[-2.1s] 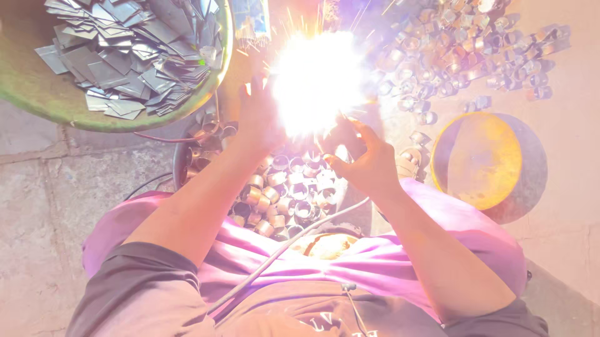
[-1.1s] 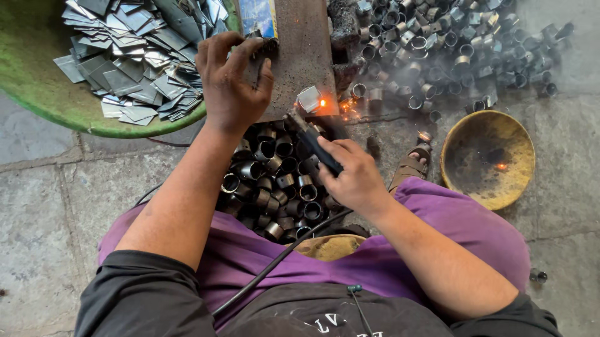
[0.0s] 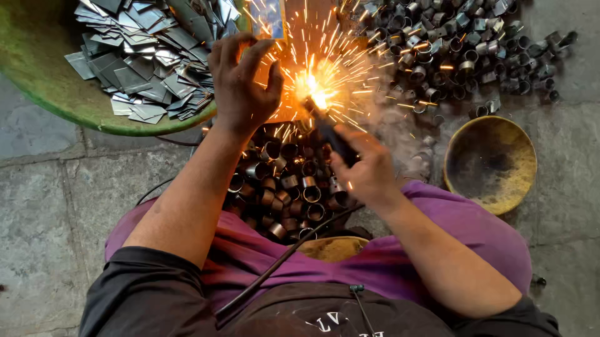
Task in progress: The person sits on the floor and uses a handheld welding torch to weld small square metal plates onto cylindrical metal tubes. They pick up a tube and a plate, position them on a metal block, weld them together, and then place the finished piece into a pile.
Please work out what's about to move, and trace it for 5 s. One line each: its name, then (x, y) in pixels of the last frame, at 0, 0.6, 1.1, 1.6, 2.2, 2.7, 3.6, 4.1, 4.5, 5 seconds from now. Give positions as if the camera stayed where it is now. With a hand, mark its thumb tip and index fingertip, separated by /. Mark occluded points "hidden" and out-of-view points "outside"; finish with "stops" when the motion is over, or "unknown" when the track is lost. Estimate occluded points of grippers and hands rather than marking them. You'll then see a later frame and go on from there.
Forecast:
black welding electrode holder: (332, 136) (446, 89) (452, 96) (470, 93) (421, 85) (403, 73) (439, 52) (376, 69) (382, 73) (379, 79)
metal tube capped with square plate: hidden (318, 102) (322, 104) (429, 73) hidden hidden hidden hidden hidden hidden
short metal tube: hidden hidden hidden hidden hidden (315, 61) (312, 67) (311, 77) (308, 82) (308, 82)
left hand: (275, 67)/(272, 42) (312, 121)/(328, 65) (321, 120)/(323, 89) (308, 67)/(309, 32) (264, 174)/(267, 164) (311, 84)/(301, 75) (305, 88)/(310, 65) (307, 99)/(313, 87) (199, 34)/(184, 2) (206, 39)/(193, 2)
right hand: (335, 152)/(339, 126) (454, 103)/(460, 77) (466, 107)/(468, 79) (500, 95)/(470, 86) (422, 87)/(427, 70) (400, 80)/(407, 63) (425, 69)/(442, 37) (362, 90)/(384, 54) (370, 92)/(391, 58) (367, 99)/(389, 63)

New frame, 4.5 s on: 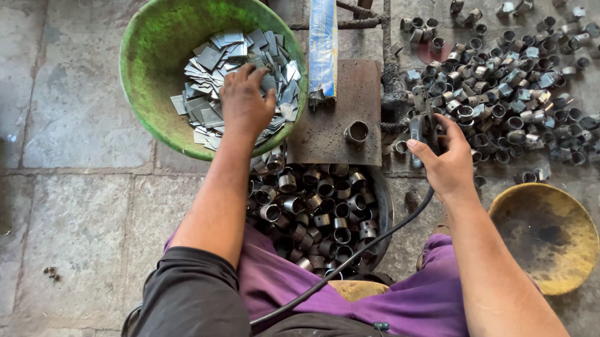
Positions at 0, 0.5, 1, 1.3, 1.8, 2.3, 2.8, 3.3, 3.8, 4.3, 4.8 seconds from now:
black welding electrode holder: (423, 129) (419, 134) (427, 133) (429, 137) (418, 140) (406, 150) (392, 157) (390, 158) (388, 159) (389, 158) (401, 140)
left hand: (274, 93)/(267, 71) (277, 96)/(272, 71) (266, 90)/(260, 83) (289, 79)/(285, 66) (349, 145)/(346, 123) (352, 147)/(345, 119) (351, 144)/(348, 123) (351, 143)/(349, 135) (351, 147)/(348, 136) (345, 147)/(349, 134) (346, 142)/(349, 125)
right hand: (411, 144)/(431, 117) (409, 150)/(429, 122) (412, 150)/(435, 122) (415, 153)/(437, 125) (406, 159)/(433, 129) (387, 174)/(416, 138) (374, 180)/(400, 145) (371, 181)/(396, 146) (370, 181)/(395, 145) (370, 180)/(393, 142) (397, 161)/(409, 128)

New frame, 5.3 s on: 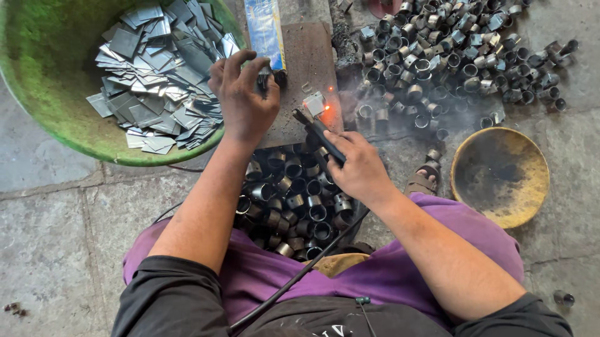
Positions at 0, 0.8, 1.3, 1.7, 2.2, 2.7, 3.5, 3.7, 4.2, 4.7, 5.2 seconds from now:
black welding electrode holder: (321, 137) (346, 133) (361, 130) (358, 136) (354, 138) (380, 119) (450, 89) (459, 92) (434, 88) (435, 88) (426, 93)
short metal tube: (313, 110) (313, 110) (313, 110) (313, 110) (312, 110) (310, 110) (399, 109) (468, 47) hidden hidden hidden
small square metal plate: (315, 104) (315, 104) (315, 104) (315, 104) (314, 103) (313, 103) (397, 104) (468, 45) hidden hidden hidden
short metal tube: hidden hidden hidden hidden hidden hidden hidden hidden hidden (336, 144) (328, 131)
left hand: (270, 82)/(266, 63) (270, 79)/(268, 61) (270, 79)/(267, 63) (273, 82)/(270, 64) (274, 82)/(273, 65) (311, 124)/(316, 79) (358, 155)/(364, 107) (334, 180)/(336, 164) (298, 166)/(296, 164) (335, 155)/(338, 143) (329, 150)/(337, 116)
right hand: (330, 159)/(327, 131) (332, 154)/(335, 133) (347, 151)/(369, 116) (340, 161)/(364, 123) (340, 160)/(359, 123) (365, 132)/(386, 104) (430, 112)/(462, 79) (439, 110)/(481, 79) (418, 104)/(444, 74) (426, 101)/(441, 80) (417, 105)/(433, 81)

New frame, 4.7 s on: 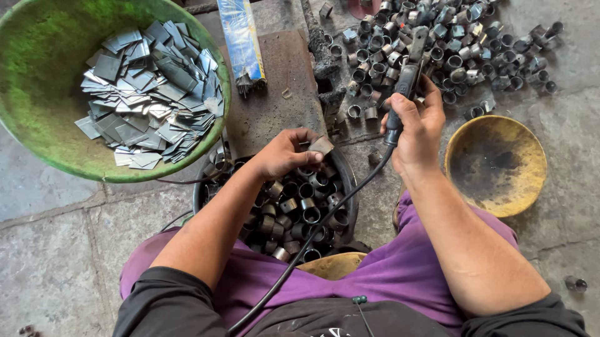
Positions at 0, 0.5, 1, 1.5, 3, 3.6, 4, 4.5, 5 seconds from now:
black welding electrode holder: (406, 84) (398, 89) (393, 90) (392, 94) (380, 93) (379, 90) (383, 91) stops
short metal tube: (321, 147) (310, 136) (311, 114) (295, 109) stops
left hand: (321, 158)/(324, 146) (314, 154)/(319, 120) (303, 132)/(299, 112) (298, 125)/(293, 114) (180, 99)/(170, 90) (172, 48)/(109, 24) (191, 91)/(173, 60) (184, 127)/(192, 103) (190, 128)/(184, 110)
right hand: (397, 98)/(411, 75) (390, 102)/(404, 78) (384, 104)/(399, 79) (383, 104)/(396, 81) (371, 106)/(384, 82) (372, 101)/(383, 79) (375, 100)/(387, 78) (376, 98)/(389, 75) (378, 96)/(391, 73)

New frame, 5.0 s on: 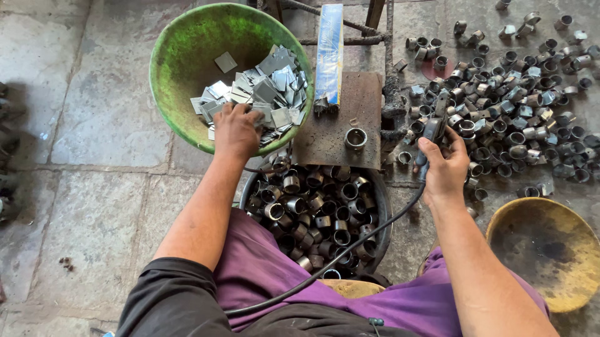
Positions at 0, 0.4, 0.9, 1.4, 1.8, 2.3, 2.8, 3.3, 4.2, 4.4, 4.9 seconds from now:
black welding electrode holder: (431, 137) (436, 132) (434, 137) (412, 139) (405, 140) (405, 143) (397, 147) (385, 157) (377, 164) stops
small square metal plate: hidden hidden (260, 117) (339, 140) (344, 140) (346, 140) stops
left hand: (261, 130)/(261, 116) (255, 130)/(249, 113) (258, 127)/(258, 114) (337, 153)/(332, 143) (345, 154)/(337, 121) (348, 154)/(339, 123) (346, 154)/(340, 123) (346, 151)/(342, 145) stops
right hand: (423, 139)/(437, 125) (426, 139)/(439, 126) (424, 141)/(438, 127) (402, 145)/(418, 131) (395, 150)/(412, 134) (389, 155)/(420, 137) (379, 160)/(409, 141) (365, 175)/(393, 149) (360, 180)/(384, 156) stops

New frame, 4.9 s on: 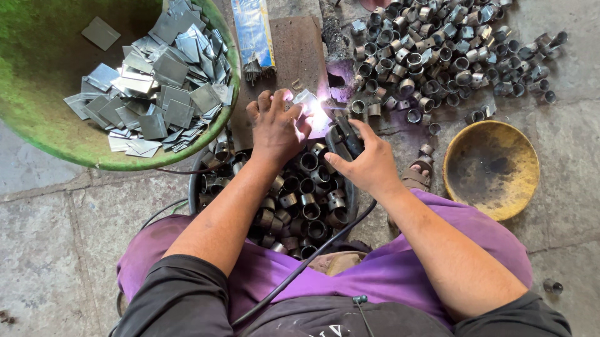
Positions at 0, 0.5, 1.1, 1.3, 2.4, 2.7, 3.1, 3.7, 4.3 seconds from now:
black welding electrode holder: (345, 135) (345, 134) (365, 119) (358, 121) (319, 141) (323, 146) (355, 101) (394, 96) (469, 85)
short metal tube: (306, 108) (306, 108) hidden hidden hidden hidden hidden (316, 112) (461, 69)
small square metal plate: (306, 102) (306, 102) (304, 102) (304, 102) hidden hidden hidden (317, 107) (461, 69)
left hand: (307, 122)/(302, 114) (309, 123)/(301, 113) (309, 124)/(300, 115) (300, 119)/(300, 101) (264, 82)/(260, 63) (264, 80)/(259, 61) (273, 91)/(273, 57) (317, 125)/(317, 75) (320, 187)/(320, 168)
right hand: (328, 157)/(351, 121) (329, 157)/(350, 120) (359, 123)/(368, 102) (356, 129)/(364, 101) (324, 157)/(320, 132) (324, 157)/(325, 143) (360, 126)/(369, 104) (404, 107)/(409, 84) (491, 95)/(465, 79)

